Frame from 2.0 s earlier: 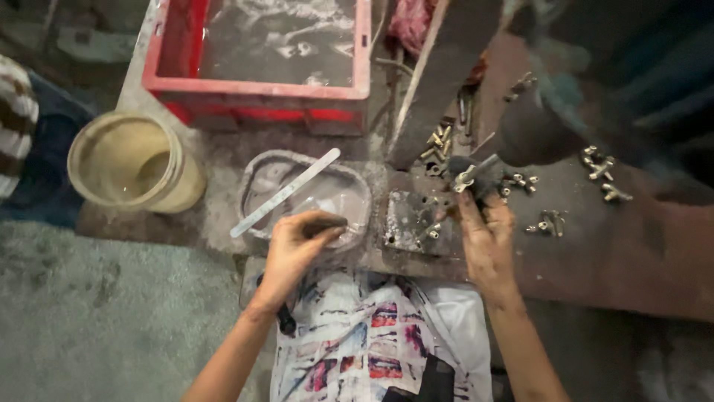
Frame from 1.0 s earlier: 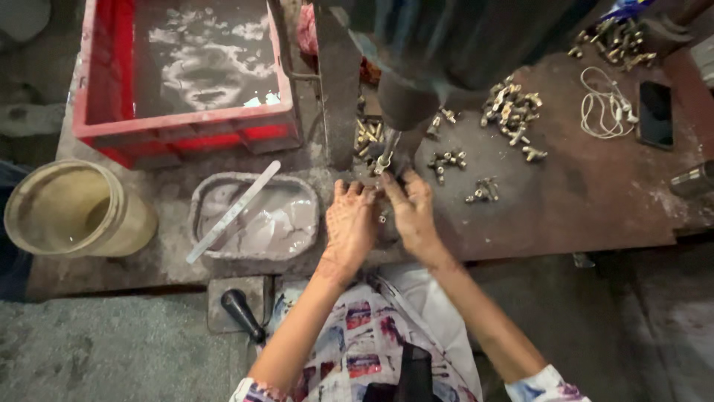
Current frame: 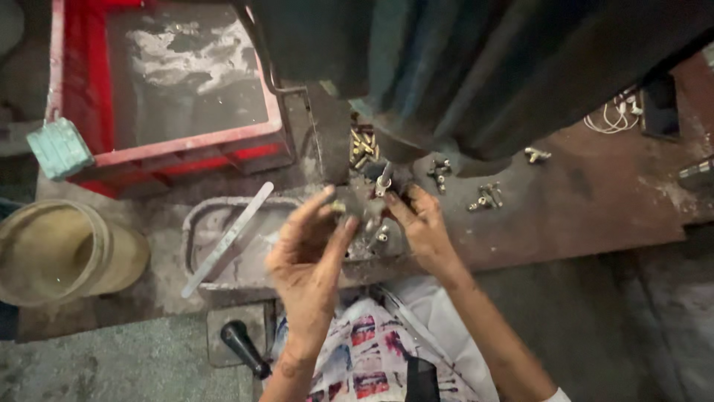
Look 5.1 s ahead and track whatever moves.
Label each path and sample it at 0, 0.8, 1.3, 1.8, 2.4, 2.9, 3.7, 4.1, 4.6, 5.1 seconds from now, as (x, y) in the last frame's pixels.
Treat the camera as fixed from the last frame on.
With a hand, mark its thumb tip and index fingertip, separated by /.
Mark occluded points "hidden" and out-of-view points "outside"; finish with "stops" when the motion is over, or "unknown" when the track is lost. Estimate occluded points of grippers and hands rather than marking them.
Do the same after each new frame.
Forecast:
black holder block: (390, 180) (393, 227) (398, 189) (399, 193) (382, 184) (381, 159) (385, 178) stops
brass valve body: (383, 233) (382, 206) (381, 188) (372, 186) (362, 185) (363, 159) (379, 175) (380, 178) (376, 173) (375, 175)
brass valve body: hidden hidden hidden hidden (414, 286) (354, 207) (371, 222) stops
small brass pin: hidden hidden hidden hidden hidden (419, 238) (275, 251) (285, 254) (351, 242) (346, 239)
left hand: (345, 237)/(327, 205) (299, 240)/(305, 225) (382, 211)/(381, 186) (431, 229)/(446, 200) (409, 292)/(409, 277) (358, 239)/(368, 217) (278, 259)/(278, 250) (277, 259)/(283, 247) (348, 260)/(346, 249) (356, 236)/(351, 212)
right hand: (388, 199)/(380, 193) (411, 253)/(391, 236) (392, 207)/(383, 195) (386, 200)/(397, 182) (383, 200)/(367, 193) (381, 177)/(365, 172) (377, 189)/(368, 185) (374, 189)/(366, 179) (379, 187)/(370, 180) (380, 194)/(371, 182)

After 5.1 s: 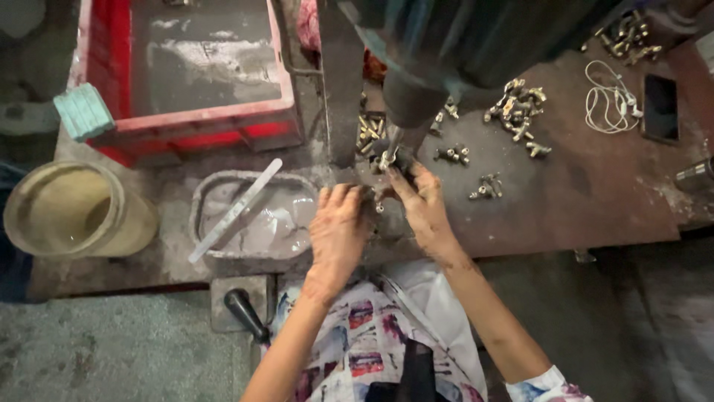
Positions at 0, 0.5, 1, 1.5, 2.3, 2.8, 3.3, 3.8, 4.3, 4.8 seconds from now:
black holder block: (396, 160) (400, 162) (400, 169) (404, 251) (406, 170) (402, 162) (399, 153) (397, 149) (399, 158) (395, 155)
brass valve body: (386, 161) (390, 165) (391, 169) (382, 242) hidden hidden hidden hidden hidden hidden
brass valve body: (379, 207) (379, 207) (379, 207) (379, 207) (391, 168) (383, 167) (375, 165) (378, 152) (385, 155) (395, 161)
brass valve body: hidden hidden hidden hidden hidden hidden (440, 239) (395, 215) (376, 216) (376, 216)
small brass pin: (355, 219) (350, 215) (359, 174) hidden hidden hidden hidden hidden hidden hidden
left hand: (365, 218)/(361, 194) (351, 231)/(344, 212) (354, 194)/(351, 180) (378, 243)/(384, 230) (389, 174)/(388, 153) (437, 199)/(430, 184) (423, 255)/(427, 237) (368, 232)/(376, 207) (416, 243)/(416, 229) (293, 239)/(302, 228)
right hand: (391, 176)/(382, 166) (392, 175)/(384, 166) (397, 187)/(392, 179) (402, 262)/(393, 246) (394, 179)/(388, 170) (389, 199)/(390, 189) (396, 173)/(382, 161) (392, 173)/(379, 161) (389, 165)/(381, 154) (390, 169)/(384, 159)

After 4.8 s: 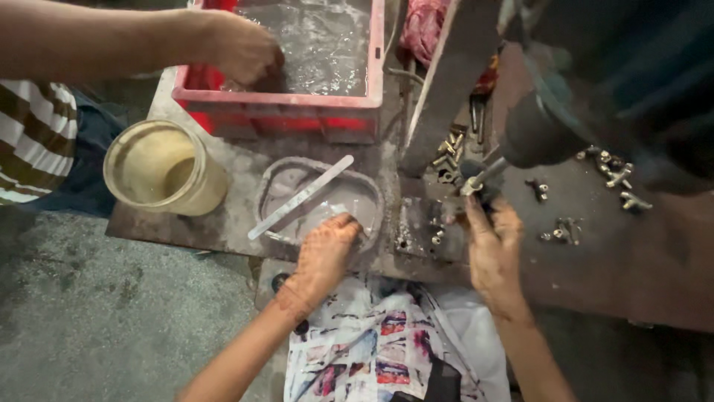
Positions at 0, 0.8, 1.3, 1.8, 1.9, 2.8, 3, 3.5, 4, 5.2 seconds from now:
black holder block: (480, 184) (476, 188) (482, 192) (484, 200) (487, 191) (475, 194) (461, 239) (453, 263) (481, 210) (472, 192)
brass valve body: (471, 186) (467, 184) (471, 189) (476, 194) (479, 187) (464, 198) (456, 227) (420, 281) hidden hidden
brass valve body: (437, 237) (437, 237) (437, 237) (437, 237) (437, 237) (437, 237) (437, 237) (437, 237) (479, 204) (462, 189)
small brass pin: (355, 223) (408, 248) (421, 234) (434, 219) (423, 221) (442, 205) hidden hidden hidden hidden
left hand: (348, 241)/(358, 232) (395, 258)/(395, 243) (423, 259)/(421, 235) (436, 226)/(428, 213) (424, 238)/(419, 214) (451, 219)/(439, 180) (461, 228)/(483, 202) (405, 273)/(412, 265) (470, 227)/(473, 200) (502, 245)/(507, 242)
right hand: (470, 197)/(466, 185) (467, 196)/(459, 189) (472, 198)/(463, 185) (475, 205)/(468, 196) (475, 207)/(468, 198) (466, 214)/(463, 200) (451, 233)/(452, 217) (448, 279)/(449, 263) (464, 226)/(460, 210) (453, 216)/(452, 215)

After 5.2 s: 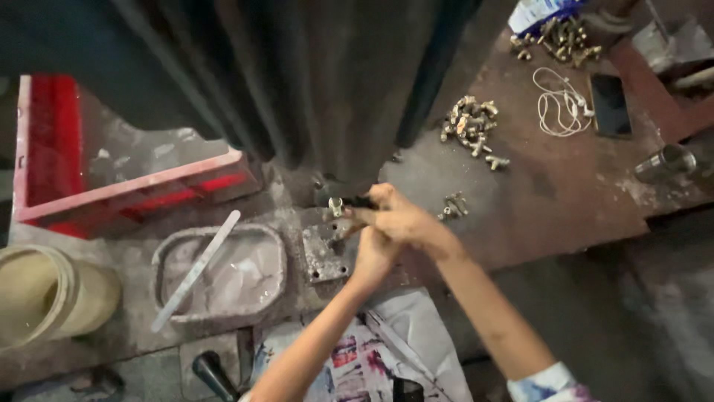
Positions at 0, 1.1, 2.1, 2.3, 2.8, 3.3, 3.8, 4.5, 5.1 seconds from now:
black holder block: (354, 202) (347, 190) (341, 199) (339, 201) (344, 200) (352, 199) (348, 197) (370, 252) (357, 240)
brass valve body: (336, 207) (322, 199) (300, 210) (302, 213) (318, 208) (331, 211) (328, 200) (332, 246) (85, 93)
small brass pin: hidden hidden (258, 288) (259, 282) (324, 274) (313, 272) (301, 269) hidden hidden
left hand: (406, 235)/(410, 230) (394, 283)/(393, 266) (255, 292)/(260, 280) (249, 293)/(252, 283) (323, 294)/(314, 279) (329, 249)/(327, 236) (307, 280)/(295, 259) (334, 267)/(334, 255) (317, 272)/(311, 246)
right hand: (344, 231)/(348, 229) (333, 204)/(327, 197) (337, 212)/(329, 201) (337, 213)/(330, 206) (339, 209)/(337, 207) (350, 214)/(345, 210) (344, 214)/(337, 209) (364, 269)/(358, 254) (357, 254)/(358, 231)

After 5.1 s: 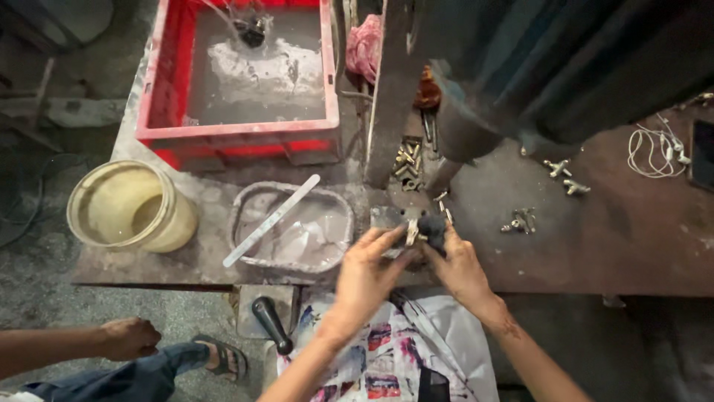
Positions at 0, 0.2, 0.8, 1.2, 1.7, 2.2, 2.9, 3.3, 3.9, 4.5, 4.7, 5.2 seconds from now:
black holder block: (427, 229) (441, 198) (423, 196) (440, 177) (445, 169) (426, 175) (424, 172) (420, 173) (430, 179) stops
brass valve body: (412, 232) (426, 192) (407, 187) (425, 178) (428, 171) (411, 174) (418, 172) (416, 175) (421, 176) (424, 183) stops
brass valve body: hidden hidden hidden (469, 282) (427, 234) (409, 225) stops
small brass pin: hidden hidden hidden hidden hidden hidden (325, 238) (325, 242) (394, 242) (389, 225) (387, 219) (377, 229)
left hand: (397, 245)/(399, 218) (422, 211)/(425, 187) (470, 234)/(479, 214) (461, 267)/(467, 262) (422, 257)/(444, 233) (459, 241)/(463, 229) (318, 248)/(328, 239) (319, 243)/(324, 235) (389, 260)/(387, 246) (406, 222)/(404, 213) (386, 232)/(385, 218) (383, 240)/(373, 218)
right hand: (425, 242)/(429, 221) (429, 212)/(421, 198) (416, 204)/(418, 188) (438, 195)/(425, 181) (436, 187)/(420, 174) (429, 182)/(421, 161) (419, 184)/(413, 171) (416, 186)/(405, 178) (420, 192)/(415, 181) (426, 193)/(420, 182) stops

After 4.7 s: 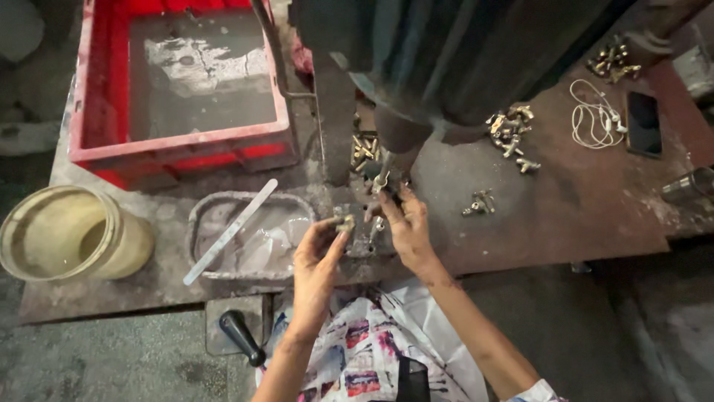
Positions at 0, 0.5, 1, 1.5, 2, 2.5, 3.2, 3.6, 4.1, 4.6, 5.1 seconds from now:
black holder block: (388, 182) (388, 182) (389, 207) (389, 217) (394, 191) (390, 193) (384, 175) (384, 176) (381, 173) (382, 182) (377, 175)
brass valve body: (380, 182) (381, 182) (379, 208) (238, 111) hidden hidden hidden hidden hidden hidden hidden
brass valve body: (378, 224) (378, 224) (380, 213) (382, 201) (383, 188) (375, 186) (360, 183) (363, 178) (362, 173) (377, 178) (384, 179)
brass valve body: hidden hidden hidden hidden hidden hidden (411, 276) (389, 231) (365, 228) stops
small brass pin: (346, 224) (334, 237) hidden hidden hidden hidden hidden hidden hidden hidden hidden
small brass pin: hidden hidden hidden hidden hidden hidden (408, 213) (408, 213) (403, 208) (277, 236) (282, 248)
left hand: (346, 238)/(344, 224) (341, 248)/(330, 226) (354, 220)/(361, 198) (269, 221)/(259, 195) (377, 201)/(373, 178) (346, 212)/(350, 192) (414, 286)/(419, 275) (389, 248)/(408, 226) (403, 230)/(407, 208) (281, 254)/(286, 244) (277, 260)/(283, 247)
right hand: (380, 196)/(374, 186) (381, 193)/(374, 186) (386, 227)/(384, 215) (397, 240)/(384, 227) (386, 204)/(381, 190) (374, 198)/(369, 196) (381, 190)/(369, 185) (384, 187)/(370, 177) (377, 186)/(365, 177) (376, 193)/(368, 184) (371, 186)/(364, 175)

